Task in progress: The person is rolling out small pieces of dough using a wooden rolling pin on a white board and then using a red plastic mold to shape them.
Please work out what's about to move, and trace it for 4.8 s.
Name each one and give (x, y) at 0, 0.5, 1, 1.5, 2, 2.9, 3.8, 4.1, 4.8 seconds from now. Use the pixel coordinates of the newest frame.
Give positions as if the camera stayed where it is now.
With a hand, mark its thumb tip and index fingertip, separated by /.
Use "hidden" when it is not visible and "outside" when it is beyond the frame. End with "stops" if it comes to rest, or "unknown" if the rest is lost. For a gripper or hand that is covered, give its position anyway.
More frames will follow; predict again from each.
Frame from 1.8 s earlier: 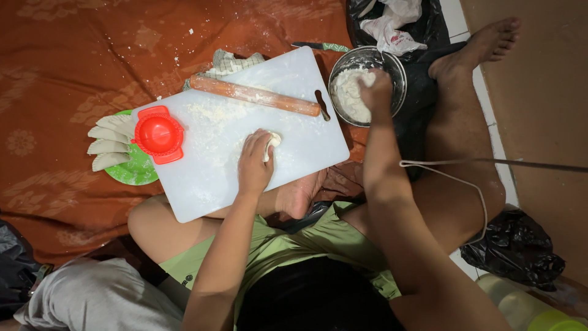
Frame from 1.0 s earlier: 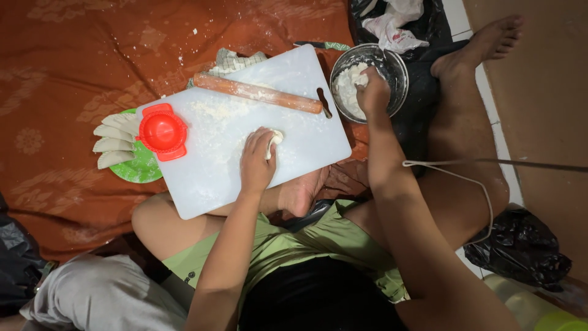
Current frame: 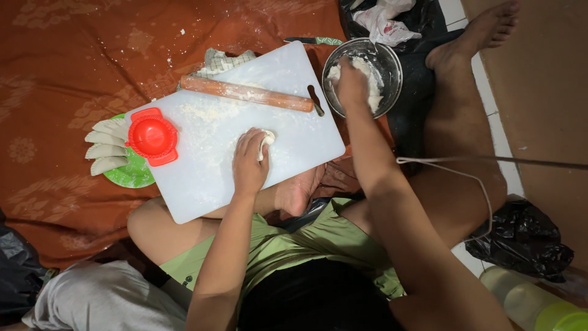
white dough piece: (266, 140) (266, 140) (261, 141) (239, 158) (276, 150) (253, 178) (251, 147) (223, 160) (265, 158)
small white dough lump: hidden hidden (347, 77) (344, 79) (310, 115) hidden hidden hidden hidden
left hand: (266, 147)/(263, 134) (266, 144)/(262, 133) (259, 150)/(271, 140) (237, 158)/(235, 147) (259, 147)/(262, 137) (212, 148)/(241, 156) (238, 157)/(242, 138) (201, 151)/(218, 153) (238, 140)/(263, 135)
right hand: (337, 81)/(342, 64) (336, 80)/(338, 75) (342, 83)/(350, 67) (357, 68)/(354, 55) (308, 117)/(316, 84) (266, 189)/(254, 166) (261, 131)/(246, 127) (247, 169)/(230, 156) (272, 173)/(258, 155)

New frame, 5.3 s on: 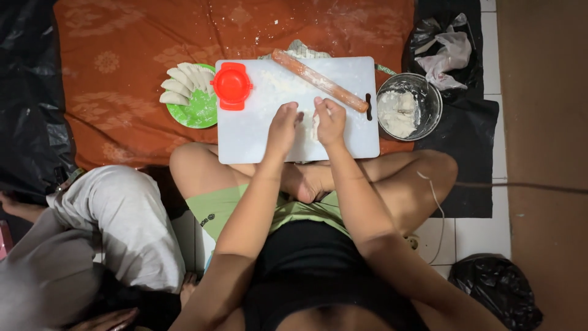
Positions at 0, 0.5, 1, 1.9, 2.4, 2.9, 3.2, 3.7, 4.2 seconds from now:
white dough piece: (315, 123) (295, 113) (305, 117) (298, 119) (294, 112) (287, 118) (277, 114) (268, 120) (273, 120)
left hand: (295, 102)/(299, 102) (292, 95)/(296, 103) (300, 92)/(312, 109) (306, 99)/(310, 90) (305, 112)/(294, 67) (276, 96)/(283, 105) (265, 94)/(275, 101) (256, 92)/(271, 105) (268, 103)/(276, 104)
right hand: (320, 96)/(317, 117) (317, 118)/(304, 105) (302, 129)/(305, 106) (295, 122)/(295, 118) (300, 127)/(307, 120) (291, 122)/(294, 111) (281, 125)/(286, 112) (264, 186)/(263, 186) (273, 184)/(274, 185)

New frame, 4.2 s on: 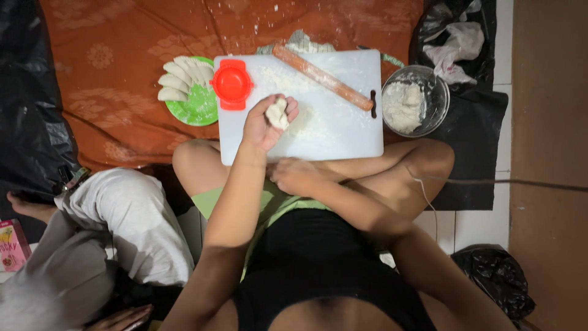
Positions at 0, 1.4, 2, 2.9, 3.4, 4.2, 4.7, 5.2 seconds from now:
white dough piece: (277, 113) (302, 118) (301, 117) (328, 109) (315, 116) (331, 115) (327, 124) (299, 145)
left hand: (271, 95)/(280, 96) (292, 114)/(310, 76) (299, 102)/(306, 101) (316, 108)/(320, 108) (309, 94)/(301, 83) (307, 103)/(313, 97) (319, 129)/(319, 118) (316, 151)/(299, 157)
right hand: (278, 180)/(279, 181) (318, 119)/(319, 113) (401, 102)/(421, 88) (347, 81)/(324, 101) (336, 101)/(306, 91) (319, 109)/(323, 114) (346, 115)/(338, 108) (348, 133)/(334, 126)

